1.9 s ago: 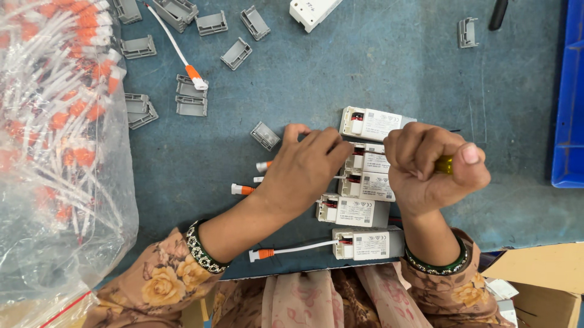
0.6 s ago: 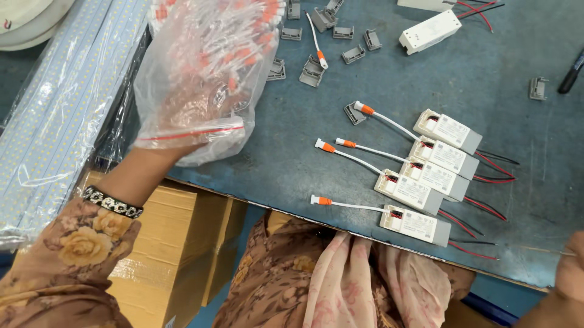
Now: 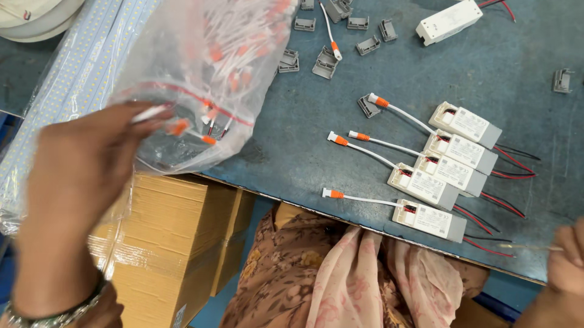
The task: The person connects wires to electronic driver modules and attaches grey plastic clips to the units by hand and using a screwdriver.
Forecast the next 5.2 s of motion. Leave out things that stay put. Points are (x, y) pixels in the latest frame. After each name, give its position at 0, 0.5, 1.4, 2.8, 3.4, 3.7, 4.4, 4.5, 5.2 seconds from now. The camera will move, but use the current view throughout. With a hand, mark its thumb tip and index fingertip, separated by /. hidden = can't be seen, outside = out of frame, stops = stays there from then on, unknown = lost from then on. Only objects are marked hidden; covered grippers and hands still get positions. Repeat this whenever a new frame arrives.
yellow-handled screwdriver: (561, 252) (544, 252) (550, 209) (512, 209) (525, 212) (514, 209) (557, 209) (532, 207) (509, 216)
white cable with orange connector: (151, 114) (253, 166) (446, 126) (459, 169) (455, 163) (458, 168) (455, 159) (455, 170) (449, 185)
left hand: (138, 130)/(150, 113) (208, 110)/(231, 108) (445, 136)/(453, 131) (471, 174)/(469, 173) (472, 167)/(460, 166) (472, 169)/(465, 160) (463, 164)/(455, 164) (469, 172)/(461, 177) (459, 185)/(455, 187)

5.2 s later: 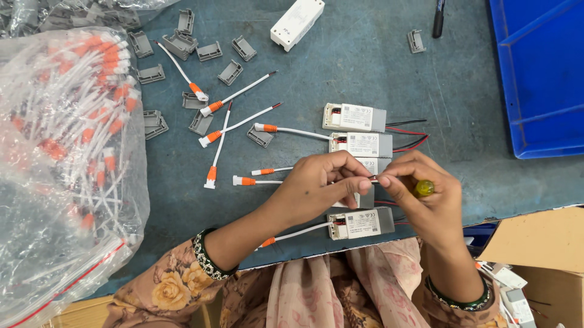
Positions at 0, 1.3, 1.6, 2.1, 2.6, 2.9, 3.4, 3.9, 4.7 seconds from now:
yellow-handled screwdriver: (423, 189) (432, 101) (427, 105) (409, 120) (412, 123) (413, 123) (413, 128) (443, 109) (429, 112)
white cable with orange connector: (361, 179) (273, 100) (272, 93) (272, 84) (272, 85) (275, 77) (273, 81) (276, 101) (274, 105)
white driver module: (354, 118) (361, 125) (358, 120) (353, 116) (352, 110) (351, 108) (347, 104) (357, 114) (355, 116)
left hand: (366, 183)/(367, 180) (336, 114)/(328, 113) (336, 111)/(328, 110) (329, 108)/(328, 110) (326, 108)/(328, 108) (331, 110)/(329, 111) (328, 109)/(333, 103) (345, 121)/(338, 117) (346, 123)/(338, 120)
right hand: (382, 180)/(383, 178) (457, 75)/(422, 122) (447, 82)/(418, 126) (429, 105)/(406, 135) (433, 109)/(410, 136) (433, 110)/(411, 137) (436, 111)/(410, 139) (470, 89)/(430, 125) (449, 91)/(421, 130)

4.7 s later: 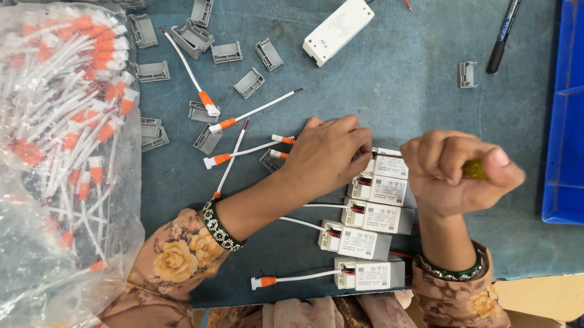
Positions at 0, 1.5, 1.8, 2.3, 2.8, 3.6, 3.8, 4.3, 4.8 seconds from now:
yellow-handled screwdriver: (469, 169) (450, 170) (449, 163) (529, 135) (460, 172) (484, 163) stops
white cable with orange connector: (299, 143) (309, 136) (313, 135) (341, 115) stops
white driver module: (388, 165) (392, 162) (391, 162) (402, 143) stops
grey plastic clip: (271, 160) (271, 160) (271, 160) (276, 154) (281, 148) (378, 245) (380, 243) (376, 238) (373, 240)
left hand: (368, 158)/(360, 153) (353, 159)/(362, 151) (362, 158)/(360, 156) (334, 128)/(331, 110) (290, 164)/(282, 141) (374, 243)/(373, 246) (372, 239)/(373, 245) (347, 243)/(342, 232) (348, 246)/(345, 234)
right hand: (498, 152)/(454, 183) (487, 153)/(447, 184) (485, 148)/(446, 179) (582, 123)/(513, 160) (468, 197)/(476, 188) (369, 264)/(390, 240) (370, 261)/(387, 234) (372, 261)/(377, 225) (369, 264)/(375, 224)

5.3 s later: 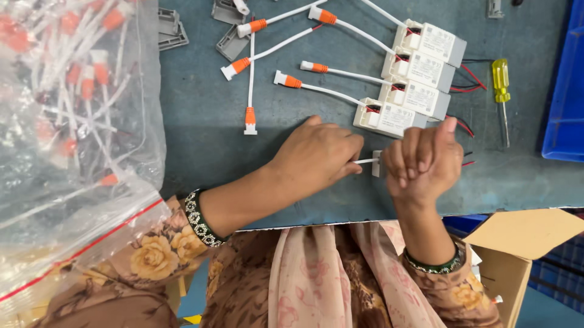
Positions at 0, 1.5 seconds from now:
grey plastic clip: (381, 163) (385, 149)
left hand: (356, 173)/(348, 157) outside/(377, 9)
right hand: (458, 127)/(427, 174) (469, 159)/(454, 171)

